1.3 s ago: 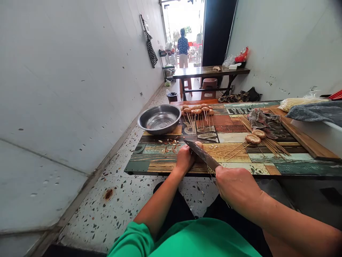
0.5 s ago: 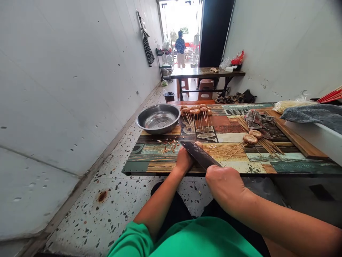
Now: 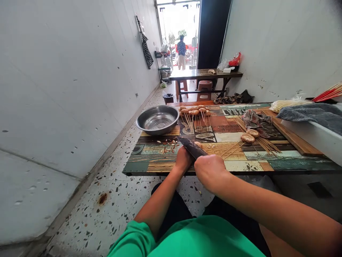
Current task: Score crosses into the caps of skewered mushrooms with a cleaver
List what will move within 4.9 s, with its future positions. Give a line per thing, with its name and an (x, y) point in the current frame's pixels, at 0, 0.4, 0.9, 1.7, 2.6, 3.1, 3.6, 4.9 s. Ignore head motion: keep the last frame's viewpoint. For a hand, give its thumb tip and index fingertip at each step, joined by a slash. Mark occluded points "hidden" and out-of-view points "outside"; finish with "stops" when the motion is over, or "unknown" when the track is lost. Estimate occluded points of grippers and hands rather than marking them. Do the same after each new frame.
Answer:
cleaver with wooden handle: (195, 151) (229, 145) (243, 160) (249, 164) (251, 164) (251, 166) (234, 170) (225, 160)
double skewer with two mushrooms: (198, 146) (200, 153) (202, 153) (201, 153) (201, 153) (202, 152) (201, 153) (199, 151)
left hand: (194, 150)/(197, 149) (199, 148)/(195, 143) (197, 144)/(197, 145) (197, 143)/(195, 144) (188, 138)/(185, 139) (207, 157)/(199, 144) (190, 154)/(192, 150) (198, 153)/(198, 149)
right hand: (204, 171)/(203, 174) (238, 156)/(241, 166) (250, 172)/(256, 186) (257, 178)/(261, 193) (260, 179)/(264, 197) (259, 181)/(263, 198) (242, 183)/(249, 196) (234, 169)/(238, 176)

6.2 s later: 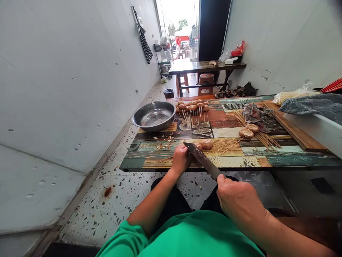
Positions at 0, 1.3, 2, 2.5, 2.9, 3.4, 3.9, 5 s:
cleaver with wooden handle: (207, 163) (223, 159) (225, 156) (242, 155) (243, 155) (243, 161) (233, 167) (231, 161)
left hand: (193, 151)/(194, 149) (195, 151)/(195, 147) (196, 151)/(195, 147) (197, 147)/(197, 145) (188, 141)/(187, 137) (208, 155)/(204, 148) (206, 158)/(203, 148) (206, 157)/(203, 150)
right hand: (230, 187)/(224, 187) (232, 170)/(240, 179) (237, 160)/(247, 166) (251, 164)/(258, 176) (252, 166)/(259, 177) (251, 173)/(257, 183) (242, 179)/(248, 189) (240, 174)/(246, 185)

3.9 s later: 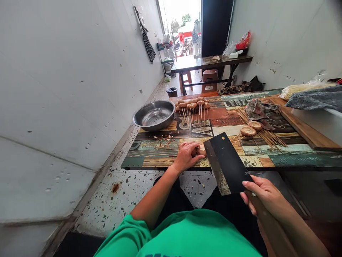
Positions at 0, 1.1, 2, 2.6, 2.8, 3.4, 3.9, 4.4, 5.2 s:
cleaver with wooden handle: (230, 166) (228, 161) (211, 167) (205, 162) (226, 155) (231, 166) (230, 166) (238, 160) (238, 166)
left hand: (204, 157)/(201, 147) (204, 156)/(201, 149) (199, 154)/(199, 152) (201, 155)/(198, 152) (205, 157)/(200, 151) (205, 157)/(200, 151) (205, 158)/(200, 151) (203, 152)/(200, 149) (171, 133)/(169, 141)
right hand: (239, 179)/(245, 190) (237, 174)/(244, 186) (234, 195)/(229, 190) (227, 189)/(221, 181) (235, 177)/(237, 187) (242, 179)/(251, 189) (241, 173)/(249, 182) (249, 170)/(258, 183) (250, 177)/(257, 187)

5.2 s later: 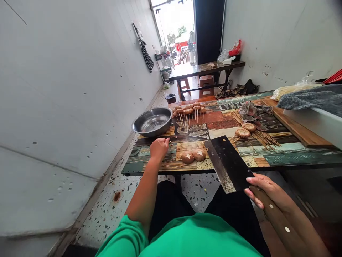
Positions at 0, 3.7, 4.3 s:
double skewer with two mushrooms: (245, 131) (192, 143) (185, 147)
left hand: (169, 138)/(167, 146) (191, 152)/(181, 143) (187, 152)/(186, 146)

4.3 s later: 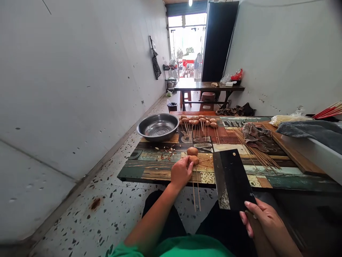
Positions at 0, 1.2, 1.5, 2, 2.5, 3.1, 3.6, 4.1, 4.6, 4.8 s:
cleaver with wooden handle: (235, 184) (216, 181) (214, 178) (216, 182) (220, 176) (209, 178) (207, 179) (204, 177) stops
left hand: (192, 163)/(191, 156) (190, 162)/(192, 157) (190, 162)/(192, 157) (191, 162)/(192, 157) (192, 163)/(193, 159) (192, 163)/(195, 162) (191, 163)/(195, 162) (191, 163)/(194, 165) (190, 165)/(192, 167) (189, 165)/(192, 167)
right hand: (242, 198)/(245, 213) (224, 192)/(228, 202) (222, 189)/(227, 198) (222, 189)/(227, 199) (227, 191)/(234, 205) (234, 206)/(226, 205) (233, 206)/(223, 201) (226, 202)/(217, 196) (227, 203)/(216, 193) (226, 202)/(216, 197)

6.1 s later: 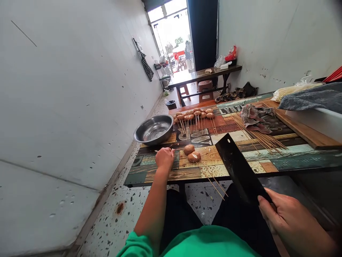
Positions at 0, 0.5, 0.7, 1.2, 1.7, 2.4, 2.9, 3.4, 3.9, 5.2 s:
cleaver with wooden handle: (243, 175) (243, 176) (244, 175) (228, 169) (225, 170) (225, 171) (224, 171) (224, 172) (223, 164) (205, 169)
double skewer with two mushrooms: (192, 154) (196, 154) (194, 152) (204, 160) (204, 162) (203, 162) (203, 162) (203, 162) (204, 161) (202, 155)
left hand: (174, 149)/(172, 152) (203, 155)/(192, 143) (198, 156)/(191, 143) (208, 165)/(200, 152) (200, 159)/(203, 152) (200, 159)/(203, 154) (200, 159)/(203, 154) (199, 159)/(203, 154) (200, 159)/(203, 153) (204, 167)/(204, 160)
right hand: (258, 197)/(261, 209) (255, 200)/(263, 214) (256, 200)/(264, 216) (237, 183)/(243, 193) (236, 182)/(243, 193) (235, 183)/(244, 194) (233, 182)/(242, 191) (233, 184)/(241, 194) (231, 173)/(240, 184) (232, 201)/(223, 202)

